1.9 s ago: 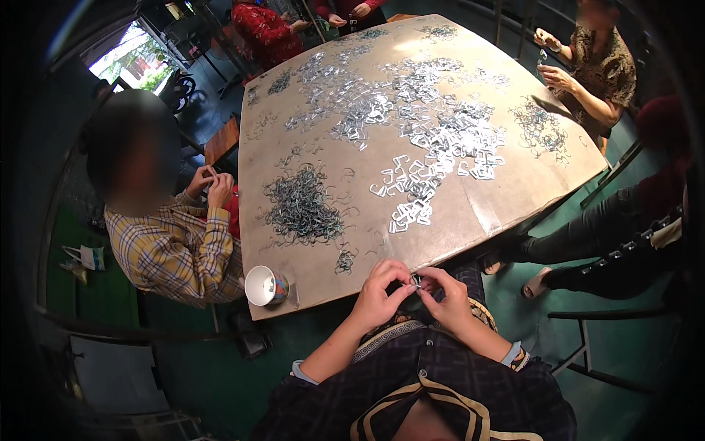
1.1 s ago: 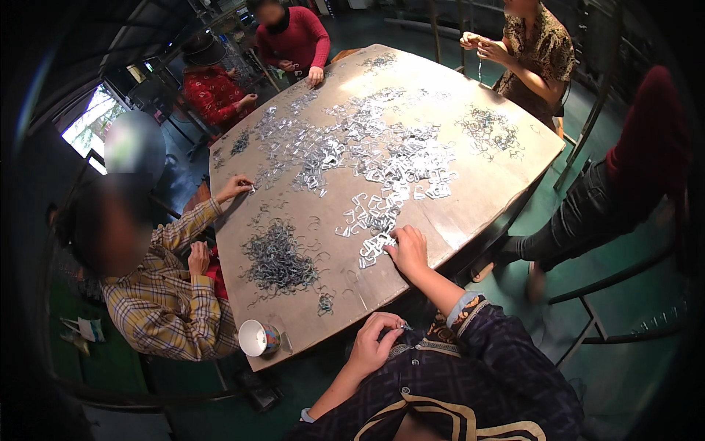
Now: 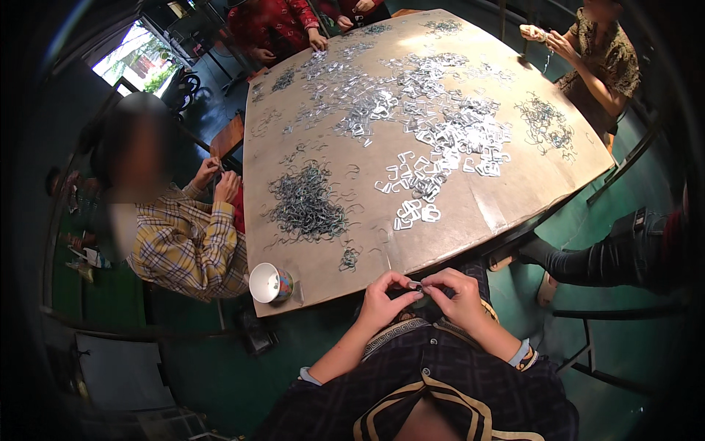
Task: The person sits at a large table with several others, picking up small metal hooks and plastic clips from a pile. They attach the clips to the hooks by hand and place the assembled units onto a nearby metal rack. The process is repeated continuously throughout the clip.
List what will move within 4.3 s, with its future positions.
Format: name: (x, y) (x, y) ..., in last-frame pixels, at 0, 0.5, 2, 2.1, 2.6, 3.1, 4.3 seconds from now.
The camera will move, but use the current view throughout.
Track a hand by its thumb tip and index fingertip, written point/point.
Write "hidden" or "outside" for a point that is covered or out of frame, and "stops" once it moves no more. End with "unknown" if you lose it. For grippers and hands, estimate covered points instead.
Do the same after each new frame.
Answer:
chain of linked metal hooks: (420, 288) (427, 298) (444, 296) (444, 296) (435, 298) (425, 300) (423, 295)
left hand: (416, 293)/(412, 289) (418, 299)/(418, 296) (436, 300)/(434, 295) (436, 300)/(434, 295) (426, 301)/(425, 297) (418, 297)/(417, 294) (353, 224)/(350, 222)
right hand: (428, 288)/(426, 281) (507, 312)/(511, 315) (492, 329)/(496, 329) (492, 330)/(496, 329) (501, 349)/(503, 346) (434, 302)/(435, 289) (432, 295)/(435, 291)

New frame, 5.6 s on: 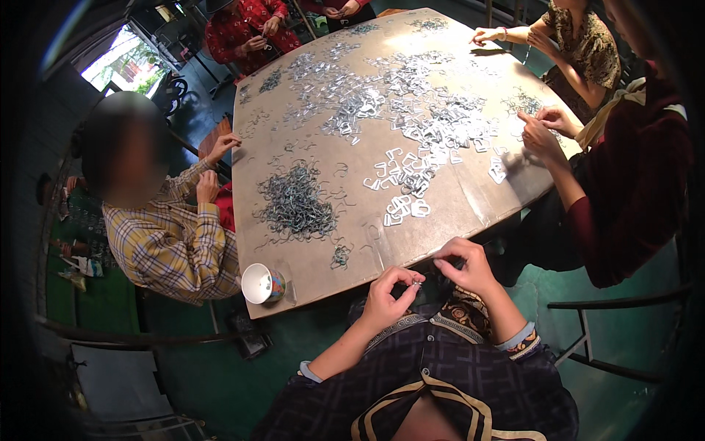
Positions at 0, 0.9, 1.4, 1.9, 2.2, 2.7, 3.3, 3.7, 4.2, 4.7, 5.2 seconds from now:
chain of linked metal hooks: (419, 283) (423, 283) (419, 275) (422, 283) (423, 287) (425, 283) (429, 280) (427, 289) (431, 292) (427, 278) (422, 269)
flat silver hook: hidden (420, 240) (412, 266) (420, 271) (420, 276) (424, 274) hidden hidden hidden hidden hidden
flat silver hook: hidden hidden hidden hidden hidden hidden hidden (419, 212) (418, 200) (417, 260) (424, 260)
small dark wire link: hidden hidden hidden hidden hidden (403, 249) (425, 276) hidden hidden hidden hidden
left hand: (416, 286)/(412, 285) (420, 287)/(416, 285) (419, 286)/(414, 281) (375, 239)/(377, 233) (377, 240)/(376, 236) (400, 257)/(396, 255) (422, 281)/(419, 276) (426, 294)/(422, 289) (429, 297)/(426, 293) (423, 282)/(420, 278) (392, 265)/(386, 259)
right hand: (436, 264)/(437, 257) (430, 244)/(426, 232) (425, 271)/(420, 259) (435, 277)/(430, 266) (434, 282)/(429, 272) (434, 282)/(434, 262) (431, 283)/(432, 259) (420, 225)/(424, 210) (425, 212)/(423, 210) (428, 258)/(428, 258) (436, 264)/(438, 261)

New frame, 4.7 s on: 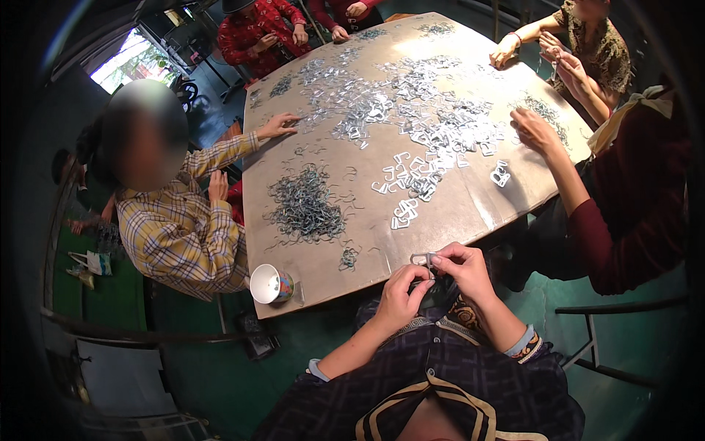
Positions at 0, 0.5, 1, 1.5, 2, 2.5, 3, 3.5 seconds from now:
chain of linked metal hooks: (432, 278) (426, 269) (428, 276) (427, 280) (426, 280) (429, 269) stops
flat silver hook: (422, 260) (429, 261) (426, 270) (425, 274) (424, 275) (428, 267) (428, 261) hidden
small dark wire link: hidden hidden hidden hidden hidden hidden (413, 245) (425, 260)
left hand: (428, 282)/(425, 278) (398, 266)/(392, 260) (357, 244)/(358, 238) (345, 246)/(347, 240) (381, 231)/(380, 233) (380, 225)/(379, 228) (411, 261)/(407, 257) (424, 273)/(421, 268)
right hand: (433, 259)/(433, 259) (440, 264)/(442, 261) (439, 273)/(440, 270) (438, 279)/(438, 274) (435, 282)/(436, 275) (439, 275)/(441, 268) (440, 270)/(442, 262) (434, 273)/(434, 265)

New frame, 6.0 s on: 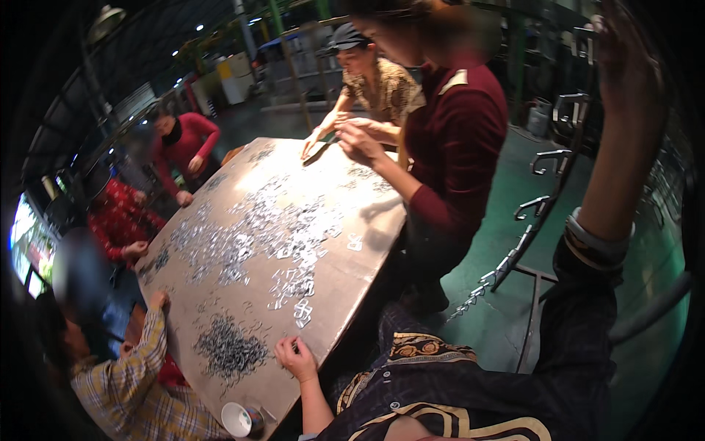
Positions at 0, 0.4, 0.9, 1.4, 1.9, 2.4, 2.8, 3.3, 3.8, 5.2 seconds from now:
chain of linked metal hooks: hidden (612, 215) (640, 261) (670, 275) (674, 272) (656, 268) (670, 264) hidden (657, 294) (672, 278)
left hand: (297, 342)/(293, 343) (299, 334)/(290, 335) (283, 335)/(279, 328) (297, 333)/(285, 326) (288, 335)/(275, 334) (293, 332)/(280, 332) (293, 332)/(283, 332) (287, 334)/(279, 333) stops

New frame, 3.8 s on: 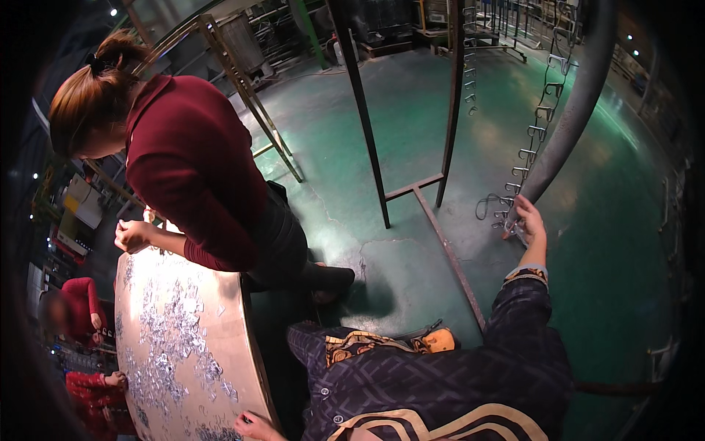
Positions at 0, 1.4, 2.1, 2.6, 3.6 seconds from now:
chain of linked metal hooks: (538, 135) (546, 110) (553, 122) hidden hidden
short chain of silver hooks: hidden (502, 204) (429, 219) (298, 305) (272, 386)
left hand: (243, 413)/(242, 416) (243, 413)/(243, 415) (246, 413)/(246, 415) (244, 408)/(242, 409) (275, 396)/(269, 396)
right hand: (519, 208)/(518, 195) (502, 205)/(503, 199) (433, 220)/(428, 214) (303, 300)/(295, 301) (283, 387)/(260, 384)

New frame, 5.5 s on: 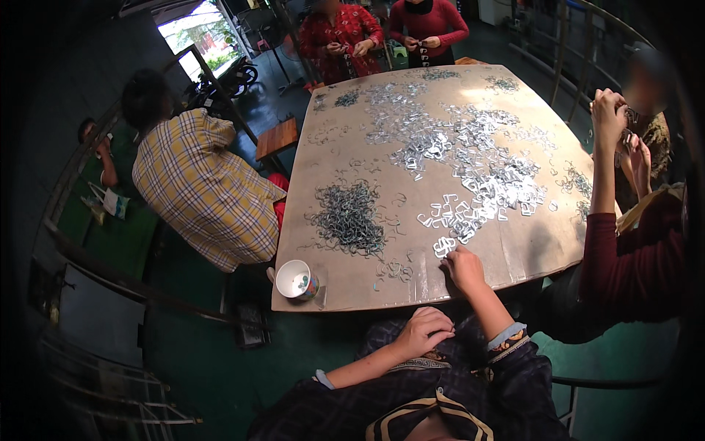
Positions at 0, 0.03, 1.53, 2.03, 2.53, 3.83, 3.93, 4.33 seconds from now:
short chain of silver hooks: (453, 329) (453, 328) (449, 309) (448, 301) (450, 296) (454, 307) (455, 306) (452, 301)
flat silver hook: (448, 255) (449, 257) (449, 306) (447, 299) hidden hidden hidden hidden
small dark wire link: hidden hidden (403, 271) (414, 268) (448, 293) hidden hidden hidden
flat silver hook: hidden hidden hidden hidden hidden (447, 275) (450, 288) (450, 291)
left hand: (449, 334)/(449, 331) (449, 334)/(449, 331) (403, 275)/(398, 272) (415, 275)/(411, 274) (444, 296)/(439, 293) (454, 312)/(450, 308) stops
right hand: (447, 263)/(447, 260) (448, 264)/(449, 261) (460, 312)/(458, 307) (458, 305)/(457, 300) (452, 304)/(451, 296) (452, 279)/(453, 269) (456, 291)/(455, 280) (458, 300)/(456, 287)

